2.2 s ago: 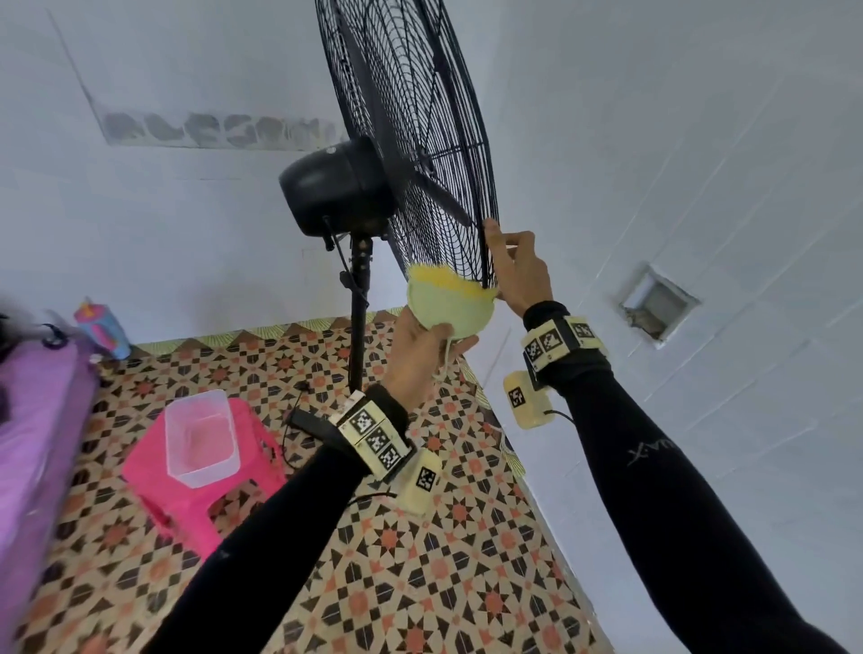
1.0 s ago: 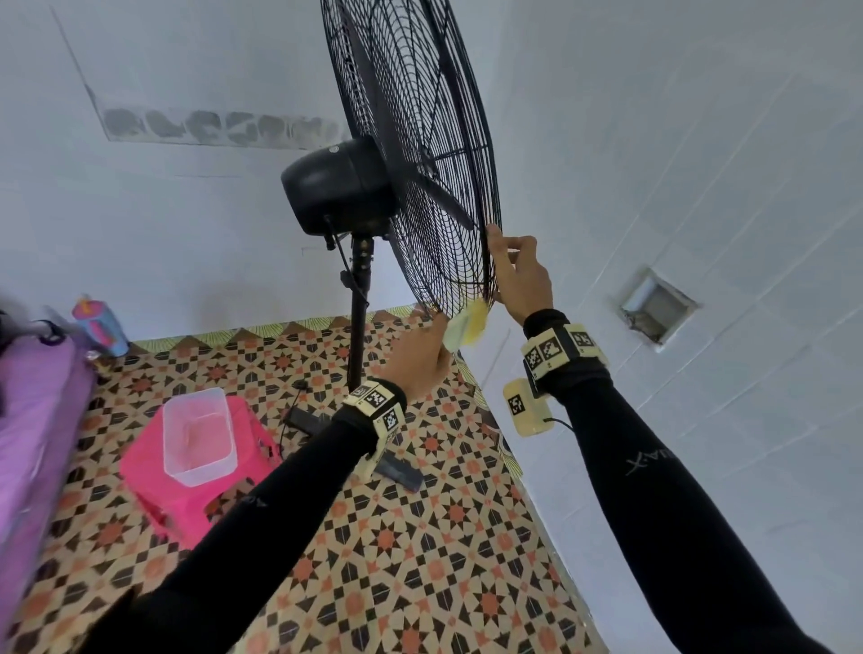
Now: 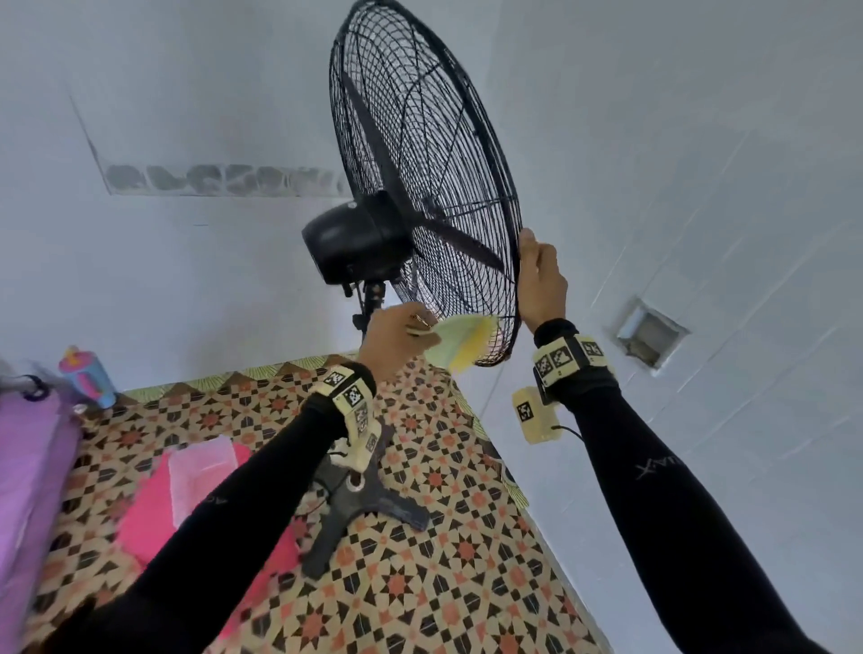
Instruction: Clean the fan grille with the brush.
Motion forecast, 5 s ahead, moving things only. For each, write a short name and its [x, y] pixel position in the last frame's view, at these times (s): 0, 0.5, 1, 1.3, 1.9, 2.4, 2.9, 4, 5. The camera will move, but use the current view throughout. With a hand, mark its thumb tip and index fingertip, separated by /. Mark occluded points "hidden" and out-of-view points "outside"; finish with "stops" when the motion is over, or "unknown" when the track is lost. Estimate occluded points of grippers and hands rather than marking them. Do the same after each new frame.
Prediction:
yellow-green hand brush: [460, 341] [396, 264] [406, 265] [412, 271] [427, 292] [426, 284] [466, 336] [430, 333] [453, 325]
black pedestal fan: [419, 206] [389, 190] [388, 187] [387, 187] [388, 188] [391, 188] [418, 201] [449, 217] [447, 215]
left hand: [436, 338]/[430, 330] [374, 267]/[369, 252] [380, 268]/[384, 257] [384, 273]/[389, 264] [394, 287]/[399, 278] [396, 286]/[397, 275] [431, 329]/[430, 314] [448, 355]/[428, 348] [446, 341]/[433, 333]
right hand: [529, 236]/[521, 253] [476, 178]/[507, 184] [479, 179]/[510, 185] [479, 179]/[508, 184] [477, 183]/[506, 188] [477, 188]/[505, 190] [524, 238]/[510, 247] [540, 261]/[516, 266] [532, 265]/[518, 268]

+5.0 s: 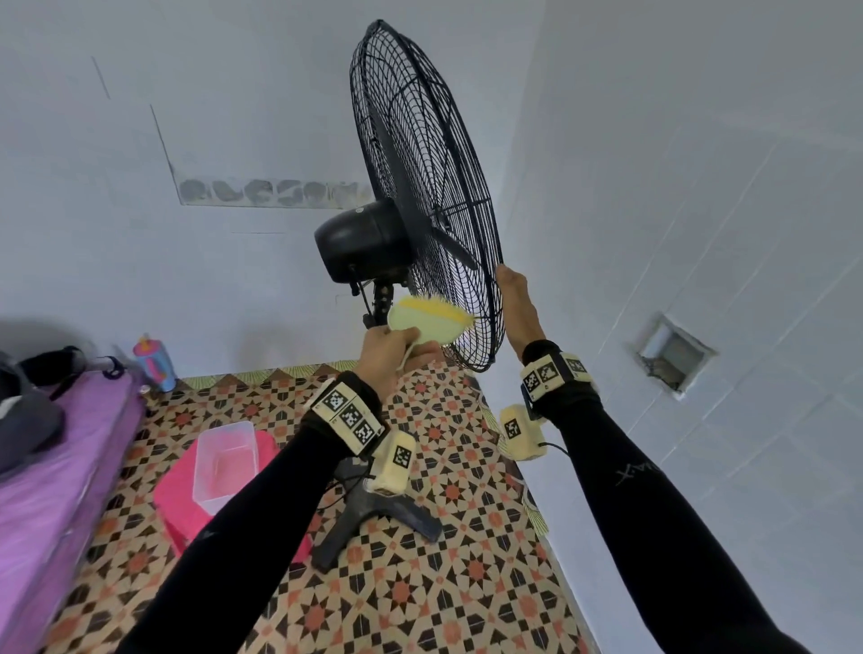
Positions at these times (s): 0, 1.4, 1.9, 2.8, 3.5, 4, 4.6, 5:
yellow-green hand brush: [427, 321] [406, 245] [415, 264] [413, 258] [408, 242] [417, 260] [405, 241] [408, 238]
black pedestal fan: [423, 216] [382, 187] stops
left hand: [417, 336]/[409, 329] [380, 251]/[382, 249] [387, 265]/[389, 263] [382, 256]/[384, 253] [374, 246]/[375, 240] [384, 264]/[387, 257] [373, 245]/[380, 237] [377, 244]/[387, 240]
right hand: [502, 265]/[498, 270] [433, 180]/[486, 161] [436, 179]/[488, 165] [431, 177]/[485, 166] stops

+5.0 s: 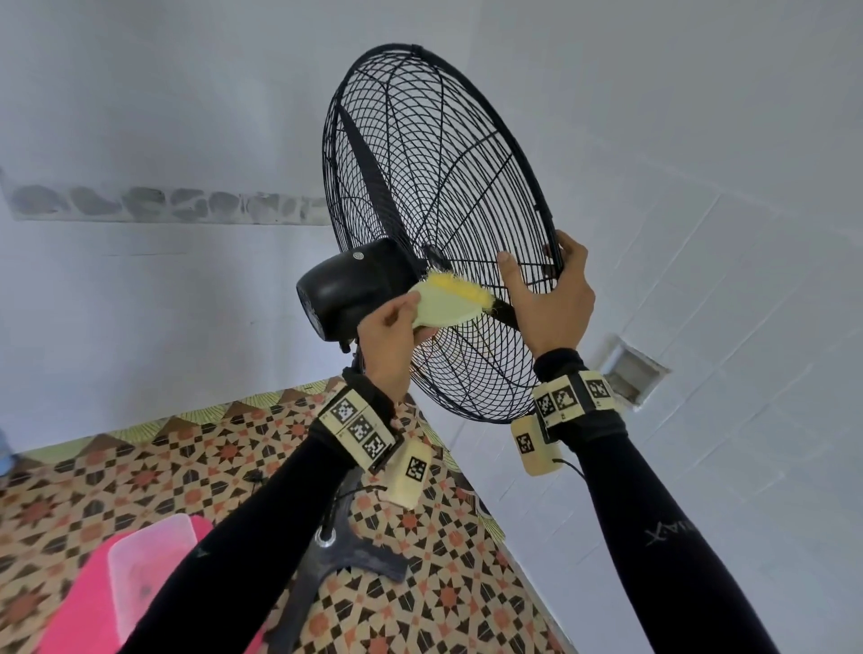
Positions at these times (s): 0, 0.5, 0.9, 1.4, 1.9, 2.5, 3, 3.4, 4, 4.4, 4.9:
yellow-green hand brush: [448, 301] [452, 301] [466, 348] [457, 295] [478, 319] [486, 316] [505, 286] [522, 317] [553, 320] [547, 280] [574, 288]
black pedestal fan: [431, 249] [430, 251] [430, 249] [430, 250] [434, 252] [437, 253] [457, 257] [482, 274] [496, 271] [495, 287] [500, 286]
left hand: [413, 309]/[418, 301] [430, 287]/[433, 297] [443, 332]/[450, 336] [425, 281]/[436, 290] [454, 297]/[463, 313] [459, 292]/[469, 308] [470, 258]/[482, 281] [506, 282]/[496, 306] [547, 286]/[540, 302] [545, 239]/[529, 267] [583, 276]/[556, 284]
right hand: [509, 251]/[555, 236] [510, 252]/[558, 237] [527, 248]/[558, 235] [559, 276]/[551, 268] [576, 286]/[552, 283] [579, 292]/[548, 292] [572, 312]/[541, 302] [573, 315]/[542, 297] [585, 313]/[549, 294] [584, 318]/[550, 297] [589, 327]/[540, 311]

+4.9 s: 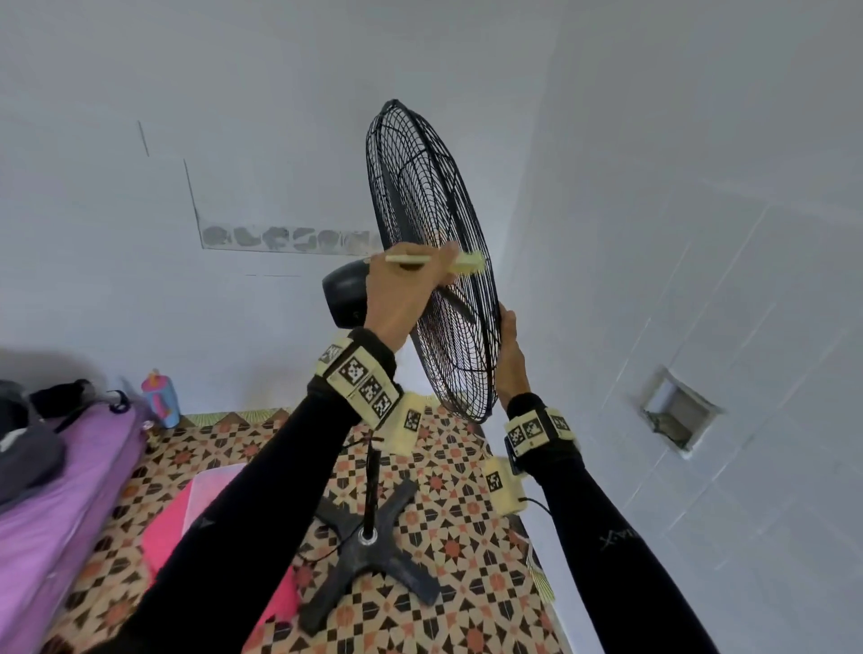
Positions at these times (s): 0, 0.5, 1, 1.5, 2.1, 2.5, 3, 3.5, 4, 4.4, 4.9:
yellow-green hand brush: [452, 262] [448, 297] [419, 259] [428, 261] [397, 268] [407, 265] [400, 270] [395, 262] [387, 274] [409, 276] [411, 278]
black pedestal fan: [431, 272] [431, 266] [424, 258] [416, 256] [397, 242] stops
left hand: [449, 249]/[443, 260] [436, 275]/[438, 291] [394, 239]/[403, 252] [399, 251]/[410, 261] [376, 265]/[388, 269] [385, 263]/[400, 269] [382, 268]/[394, 274] [376, 256]/[382, 262] [373, 278]/[372, 270] [392, 272]/[398, 268] [390, 274]/[399, 271]
right hand: [505, 310]/[485, 303] [508, 311]/[494, 302] [500, 296]/[494, 295] [484, 263]/[491, 261] [496, 239]/[497, 250] [529, 253]/[513, 264] [532, 256]/[511, 268] [529, 261]/[508, 273] stops

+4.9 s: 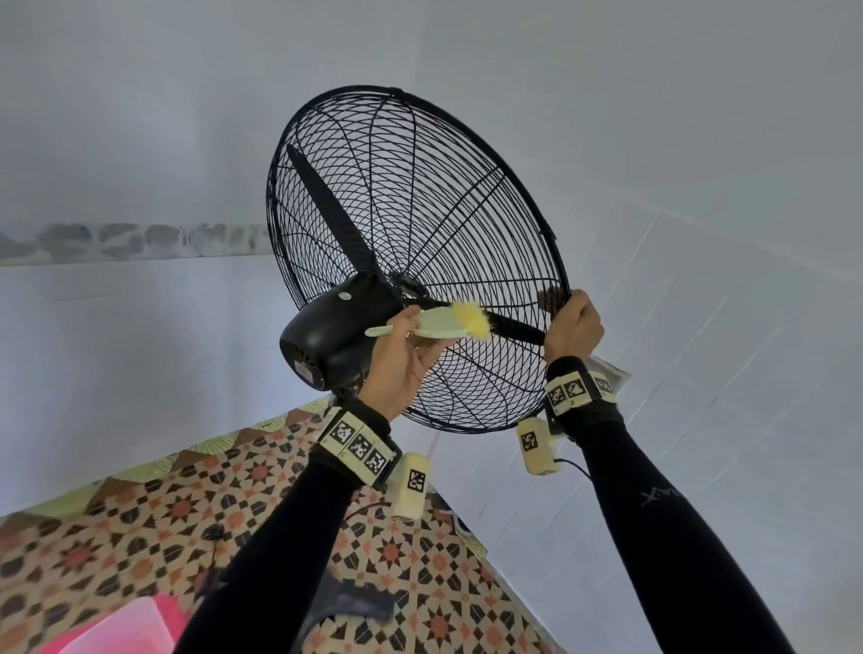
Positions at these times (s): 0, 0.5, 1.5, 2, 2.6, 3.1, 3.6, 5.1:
yellow-green hand brush: [445, 322] [435, 292] [418, 265] [414, 287] [422, 294] [402, 253] [431, 259] [461, 224]
black pedestal fan: [407, 272] [411, 267] [408, 272] [406, 271] [408, 272] [410, 275] [416, 276] [454, 292]
left hand: [418, 320]/[421, 313] [411, 296]/[411, 292] [380, 283]/[392, 267] [388, 314]/[398, 298] [395, 315]/[405, 296] [382, 286]/[388, 248] [409, 301]/[422, 259] [440, 263]/[442, 220]
right hand: [581, 298]/[556, 310] [489, 245]/[526, 208] [462, 262]/[461, 243] [504, 222]/[535, 202] [508, 227]/[536, 203] [509, 233]/[536, 209] [513, 234]/[540, 211] [546, 238]/[546, 212]

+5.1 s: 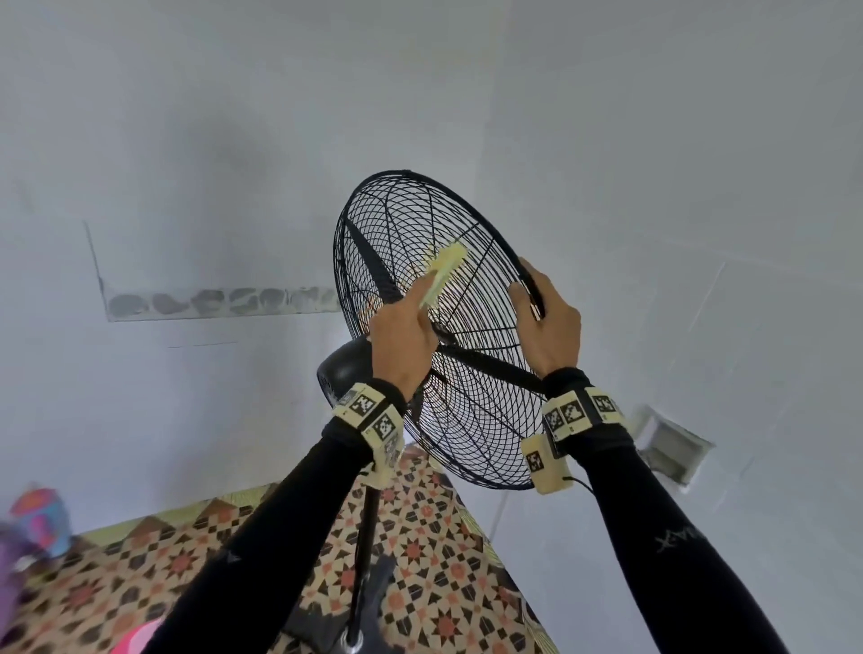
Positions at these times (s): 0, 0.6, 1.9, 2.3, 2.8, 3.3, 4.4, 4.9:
yellow-green hand brush: [442, 272] [471, 317] [498, 329] [463, 276] [441, 244] [452, 250] [508, 311] [523, 310]
black pedestal fan: [440, 332] [442, 334] [442, 335] [450, 340] stops
left hand: [424, 305]/[425, 269] [441, 351]/[455, 321] [456, 343]/[491, 304] [448, 302]/[437, 252] [432, 271]/[443, 279] [436, 277]/[445, 293] [472, 327]/[485, 345] [491, 315]/[502, 334]
right hand: [521, 282]/[527, 259] [546, 285]/[531, 267] [548, 280]/[532, 264] [506, 302]/[523, 273] [517, 295]/[525, 272] [581, 280]/[528, 278] [570, 293]/[527, 287] [572, 296]/[528, 291]

